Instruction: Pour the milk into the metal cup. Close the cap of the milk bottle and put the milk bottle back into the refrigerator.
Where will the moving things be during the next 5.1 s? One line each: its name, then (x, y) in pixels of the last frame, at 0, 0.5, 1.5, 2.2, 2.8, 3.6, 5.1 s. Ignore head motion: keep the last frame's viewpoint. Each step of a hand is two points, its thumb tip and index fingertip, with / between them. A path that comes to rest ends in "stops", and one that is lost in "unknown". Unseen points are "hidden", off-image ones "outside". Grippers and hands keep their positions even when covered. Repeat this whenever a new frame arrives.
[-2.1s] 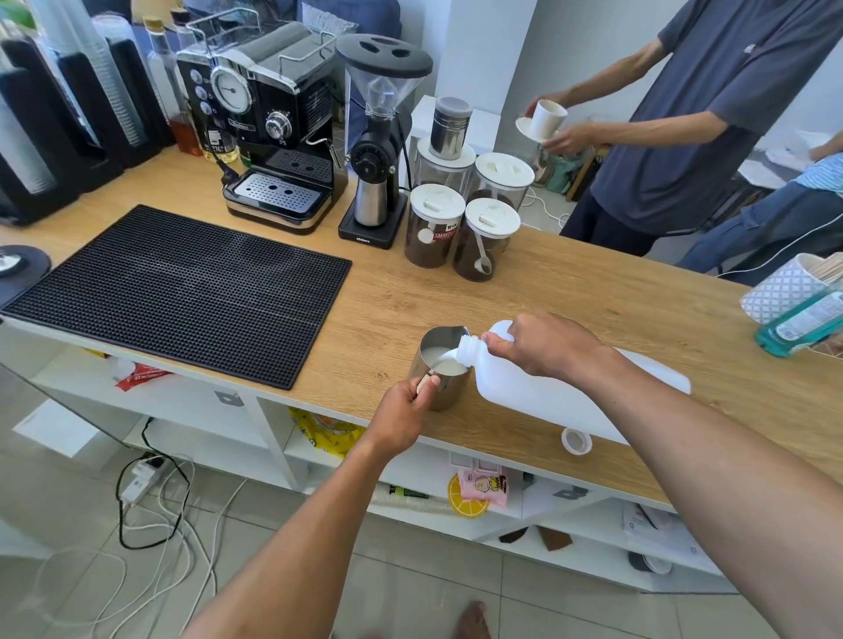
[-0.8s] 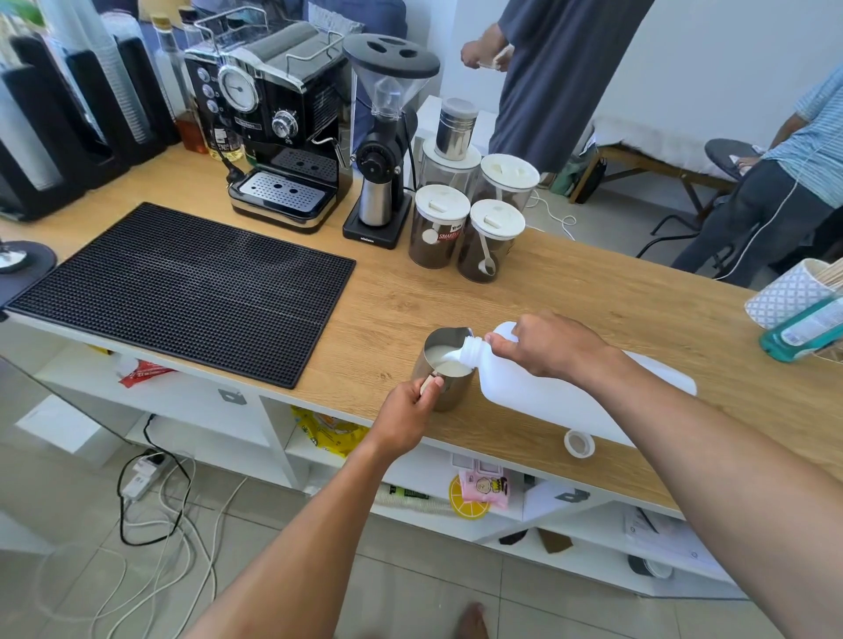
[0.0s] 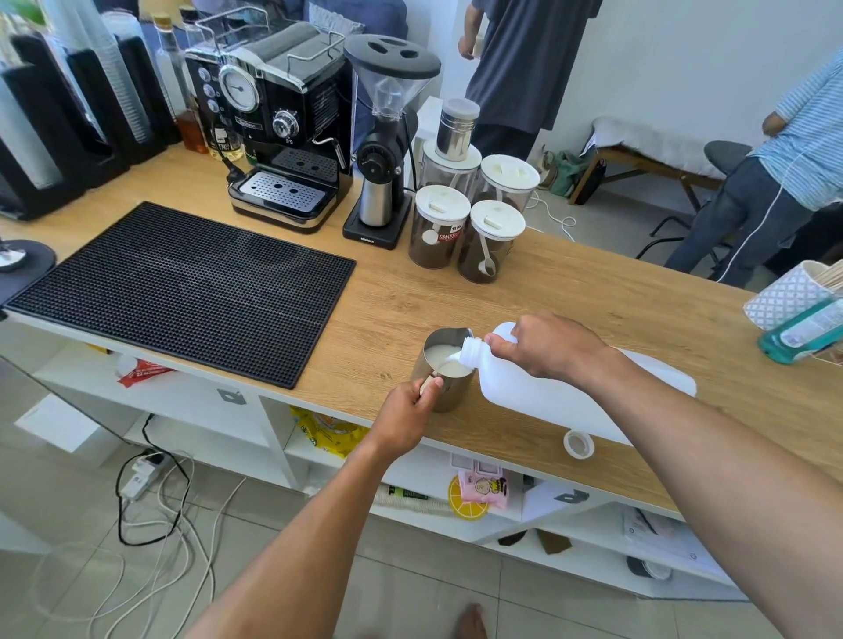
white plastic milk bottle: (574, 387) (574, 386) (555, 398) (548, 350) (553, 359) (548, 366) (550, 357)
white milk bottle cap: (578, 444) (578, 444) (578, 444) (578, 444) (578, 444) (578, 444) (651, 394)
left hand: (441, 380)/(429, 404) (442, 381)/(429, 408) (441, 373)/(425, 399) (442, 364)/(428, 390) (445, 362)/(435, 388) (469, 359)/(433, 344) (566, 397)/(526, 328)
right hand: (492, 331)/(540, 353) (490, 330)/(538, 351) (506, 320)/(544, 353) (561, 277)/(571, 322) (606, 314)/(594, 354) (604, 335)/(586, 372) (633, 409)/(642, 376)

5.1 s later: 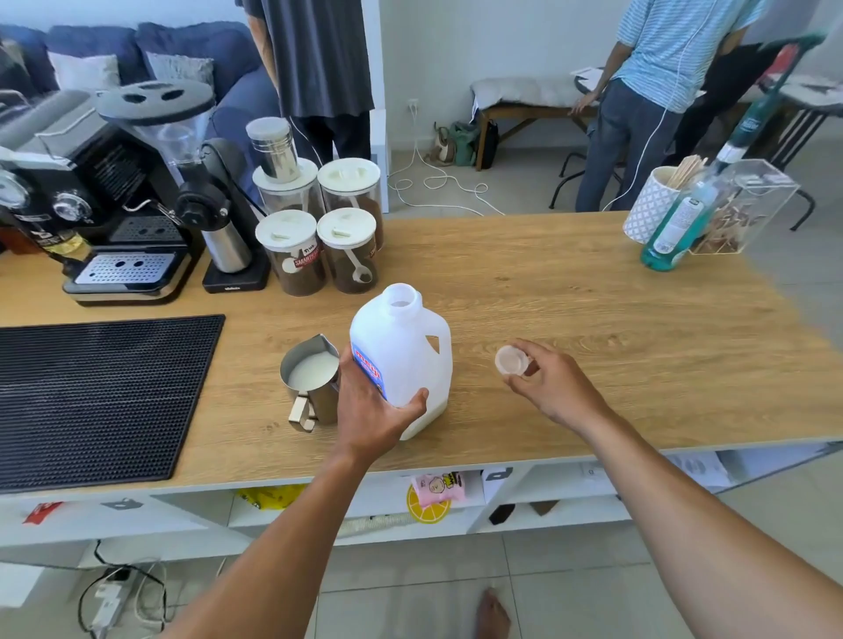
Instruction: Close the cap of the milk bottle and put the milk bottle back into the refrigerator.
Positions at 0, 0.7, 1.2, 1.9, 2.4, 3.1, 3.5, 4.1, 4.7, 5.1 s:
white plastic milk bottle: (400, 360) (403, 362) (403, 359) (405, 361) (404, 362) (403, 363) (405, 364) (407, 363) (408, 363) (430, 373)
white milk bottle cap: (511, 360) (424, 295) (383, 291) (382, 298) (378, 300) (385, 298) (388, 298) (392, 296) (404, 299) (432, 303)
left hand: (426, 394)/(370, 339) (426, 396)/(370, 343) (426, 394)/(369, 342) (426, 395)/(369, 343) (426, 395)/(370, 343) (425, 396)/(371, 343) (427, 397)/(374, 340) (429, 395)/(377, 340) (433, 402)/(379, 351) (451, 413)/(398, 363)
right hand: (504, 378)/(508, 341) (421, 319)/(421, 274) (391, 322)/(385, 272) (394, 325)/(388, 289) (385, 319)/(395, 288) (374, 312)/(405, 285) (380, 311)/(407, 289) (378, 308)/(414, 285) (427, 335)/(428, 313) (466, 355)/(467, 359)

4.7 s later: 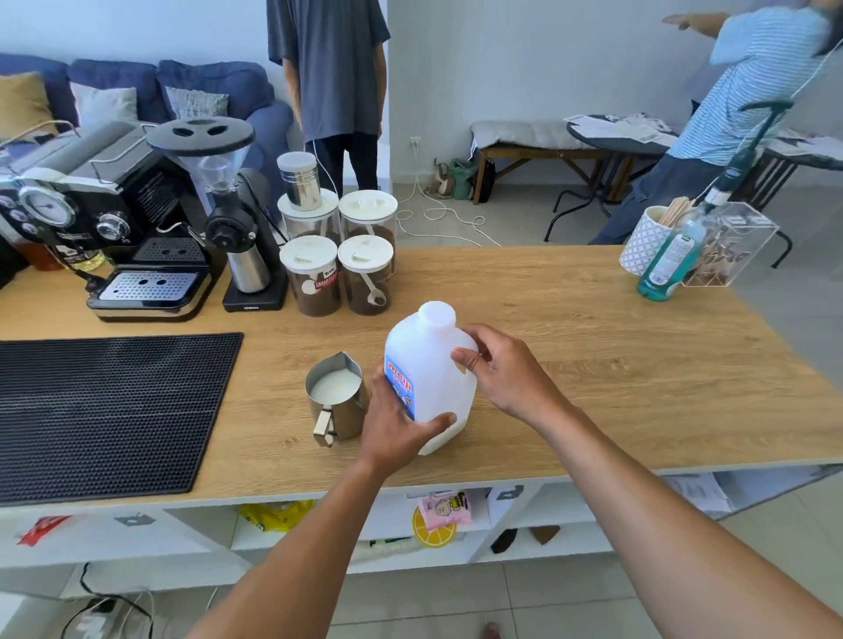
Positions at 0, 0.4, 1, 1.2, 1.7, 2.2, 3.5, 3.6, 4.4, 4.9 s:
white plastic milk bottle: (431, 377) (451, 386) (743, 541) outside hidden hidden hidden hidden hidden hidden
white milk bottle cap: (436, 315) (463, 316) (819, 438) outside hidden hidden hidden hidden hidden hidden
left hand: (453, 415)/(401, 366) (472, 425)/(419, 378) (777, 584)/(692, 482) outside unknown
right hand: (452, 350)/(451, 330) (487, 370)/(487, 374) (839, 530)/(824, 532) outside unknown

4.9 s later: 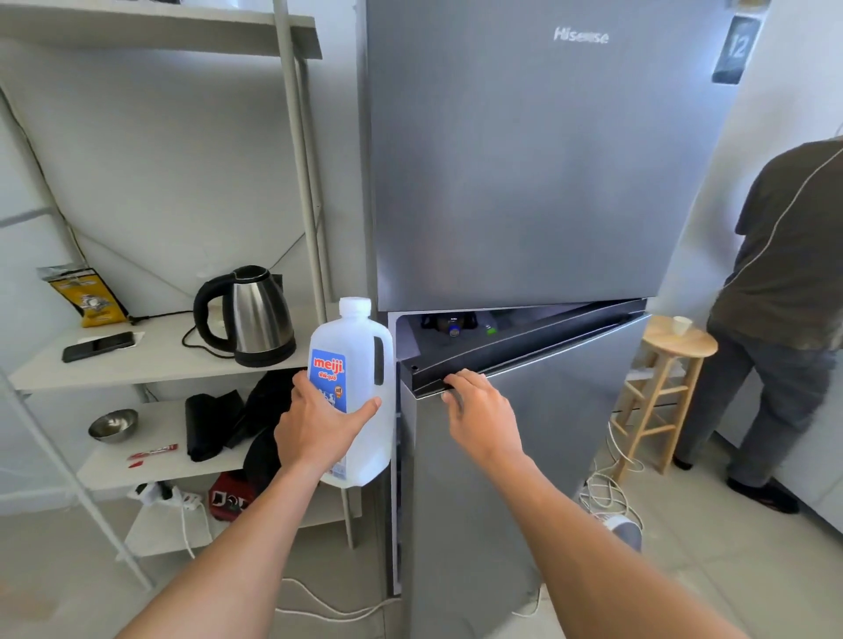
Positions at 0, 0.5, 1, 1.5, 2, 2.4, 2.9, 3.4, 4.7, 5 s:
white plastic milk bottle: (353, 395) (461, 478) (641, 585) outside outside outside (546, 567) (530, 540) (556, 565) (568, 585)
white milk bottle cap: (354, 307) (463, 344) (623, 406) (769, 446) (782, 476) (652, 470) (519, 500) (514, 524) (566, 572) hidden
grey lower refrigerator door: (520, 474) (575, 535) (634, 586) (670, 594) (718, 538) stops
left hand: (374, 398)/(315, 383) (476, 468)/(398, 432) (639, 557)/(532, 488) (788, 630)/(647, 520) outside/(671, 552) outside/(582, 528) (543, 570)/(511, 502) (539, 577)/(506, 527) (581, 616)/(548, 564) outside/(564, 579)
right hand: (448, 391)/(447, 379) (571, 473)/(586, 422) (799, 565)/(777, 516) outside outside (686, 544)/(689, 560) (558, 538)/(563, 534) (555, 539)/(559, 531) (585, 576)/(583, 540) (585, 574)/(584, 537)

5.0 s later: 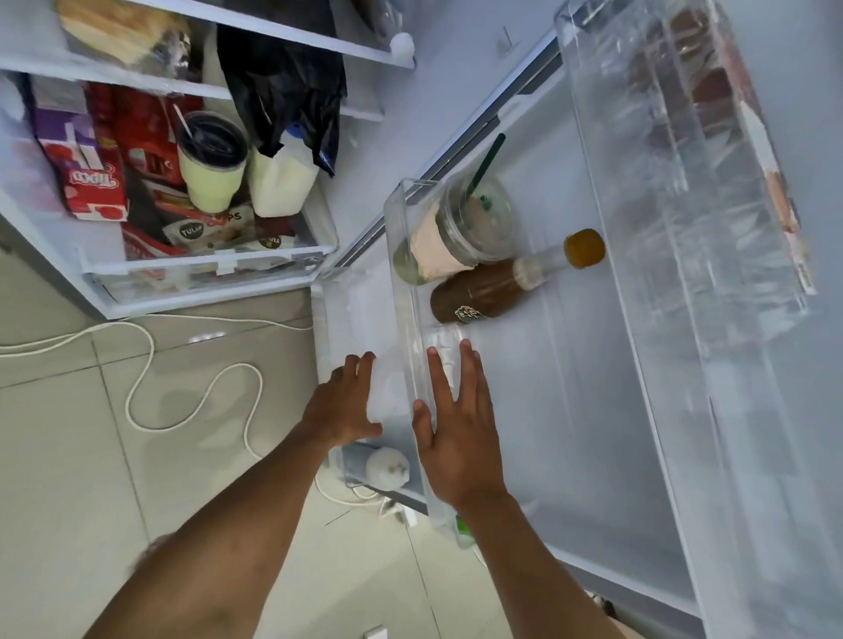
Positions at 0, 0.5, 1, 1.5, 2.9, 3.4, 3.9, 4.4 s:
white plastic milk bottle: (386, 393) (383, 401) (365, 408) (365, 408) hidden hidden hidden hidden
grey lower refrigerator door: (580, 356) (580, 356) (580, 356) (580, 356) (596, 524) (504, 429) (431, 336) (369, 164)
left hand: (387, 432)/(372, 357) (377, 435)/(368, 362) (370, 415)/(356, 352) (339, 396)/(327, 349) outside unknown
right hand: (422, 398)/(436, 347) (418, 397)/(435, 347) (415, 400)/(433, 348) (407, 442)/(432, 374) unknown

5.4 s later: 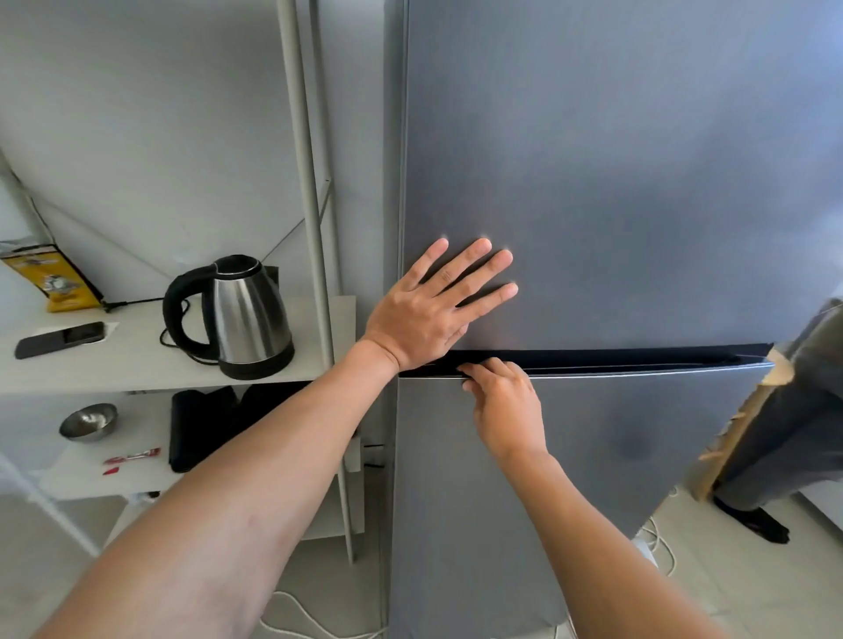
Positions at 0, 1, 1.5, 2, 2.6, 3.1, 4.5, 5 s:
left hand: (465, 298)/(513, 277) (451, 355)/(465, 320) (393, 470)/(364, 515) outside unknown
right hand: (472, 383)/(463, 368) (465, 407)/(470, 382) (450, 467)/(471, 501) outside unknown

